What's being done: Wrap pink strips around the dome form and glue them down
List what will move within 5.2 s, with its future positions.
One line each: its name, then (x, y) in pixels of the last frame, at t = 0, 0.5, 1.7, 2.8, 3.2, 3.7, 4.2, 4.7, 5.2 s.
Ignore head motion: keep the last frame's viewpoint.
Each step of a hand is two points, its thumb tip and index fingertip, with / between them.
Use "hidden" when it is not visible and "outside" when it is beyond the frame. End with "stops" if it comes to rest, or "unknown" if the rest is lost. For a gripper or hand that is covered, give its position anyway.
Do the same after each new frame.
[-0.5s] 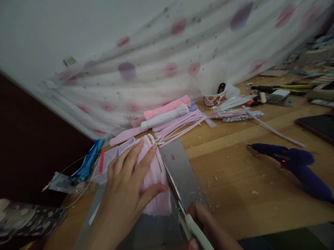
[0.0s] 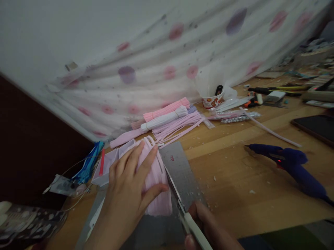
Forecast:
pink strip-wrapped dome form: (150, 178) (150, 177) (154, 184) (140, 186) (139, 186) (125, 211) (121, 212) (138, 194) (159, 159)
scissors with pale green handles: hidden (198, 202) (233, 172) stops
left hand: (161, 181)/(155, 148) (160, 181)/(149, 145) (177, 214)/(166, 157) (126, 215)/(132, 164) (133, 215)/(132, 165) (130, 208)/(139, 170) (130, 207)/(131, 171) (115, 235)/(121, 202) (96, 242)/(103, 231)

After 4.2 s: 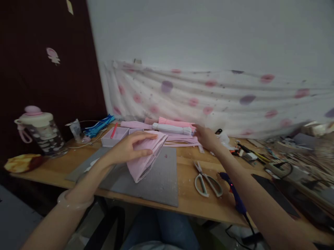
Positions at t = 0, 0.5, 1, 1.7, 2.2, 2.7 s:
pink strip-wrapped dome form: (145, 153) (145, 157) (161, 149) (197, 156) (202, 154) (184, 156)
left hand: (154, 151)/(158, 138) (148, 155)/(156, 144) (115, 165)/(114, 164) (161, 167)/(162, 180) (144, 169)/(143, 177) (161, 173)/(160, 171)
right hand: (189, 135)/(190, 130) (161, 148)/(162, 146) (175, 147)/(175, 149) (199, 170)/(207, 161) (204, 168)/(212, 163) (192, 174)/(190, 168)

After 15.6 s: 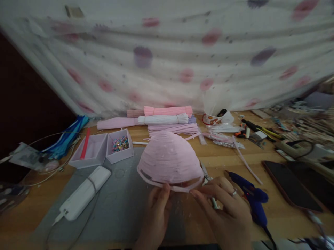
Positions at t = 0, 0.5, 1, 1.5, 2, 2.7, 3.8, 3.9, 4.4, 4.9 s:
pink strip-wrapped dome form: (170, 161) (168, 162) (162, 160) (157, 161) (153, 158) (179, 161) (187, 173) (188, 175) (180, 170) (179, 167)
single pink strip: (194, 192) (193, 189) (176, 188) (178, 189) (178, 180) (216, 197) (238, 195) (234, 196) (217, 192) (205, 205)
left hand: (166, 180)/(172, 180) (170, 181)/(171, 180) (155, 181)/(160, 183) (147, 179)/(145, 174) (133, 178)/(129, 170) (179, 178)/(170, 163) (170, 187)/(175, 191) (175, 188)/(180, 192) (185, 198)/(184, 191) (176, 191)/(176, 185)
right hand: (193, 187)/(198, 196) (190, 185)/(192, 190) (174, 183)/(175, 189) (164, 188)/(164, 189) (177, 180)/(176, 183) (219, 201)/(213, 206) (240, 208)/(233, 202) (236, 209)/(230, 203) (221, 202)/(213, 202) (216, 212)/(207, 204)

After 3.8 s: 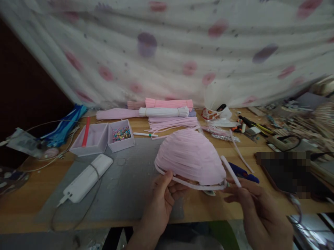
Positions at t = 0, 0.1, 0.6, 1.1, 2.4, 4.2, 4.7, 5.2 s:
pink strip-wrapped dome form: (190, 158) (192, 159) (184, 155) (183, 153) (174, 152) (162, 155) (171, 163) (167, 167)
single pink strip: (235, 178) (232, 179) (217, 175) (206, 185) (201, 175) (185, 179) (202, 174) (219, 169)
left hand: (175, 170)/(179, 174) (180, 170)/(183, 175) (189, 178)/(187, 175) (181, 173)/(180, 169) (160, 166)/(155, 161) (137, 168)/(134, 159) (153, 170)/(147, 162) (144, 174)/(145, 170)
right hand: (236, 189)/(230, 184) (233, 189)/(227, 185) (221, 183)/(214, 183) (216, 191)/(209, 184) (212, 173)/(210, 176) (193, 178)/(193, 180) unknown

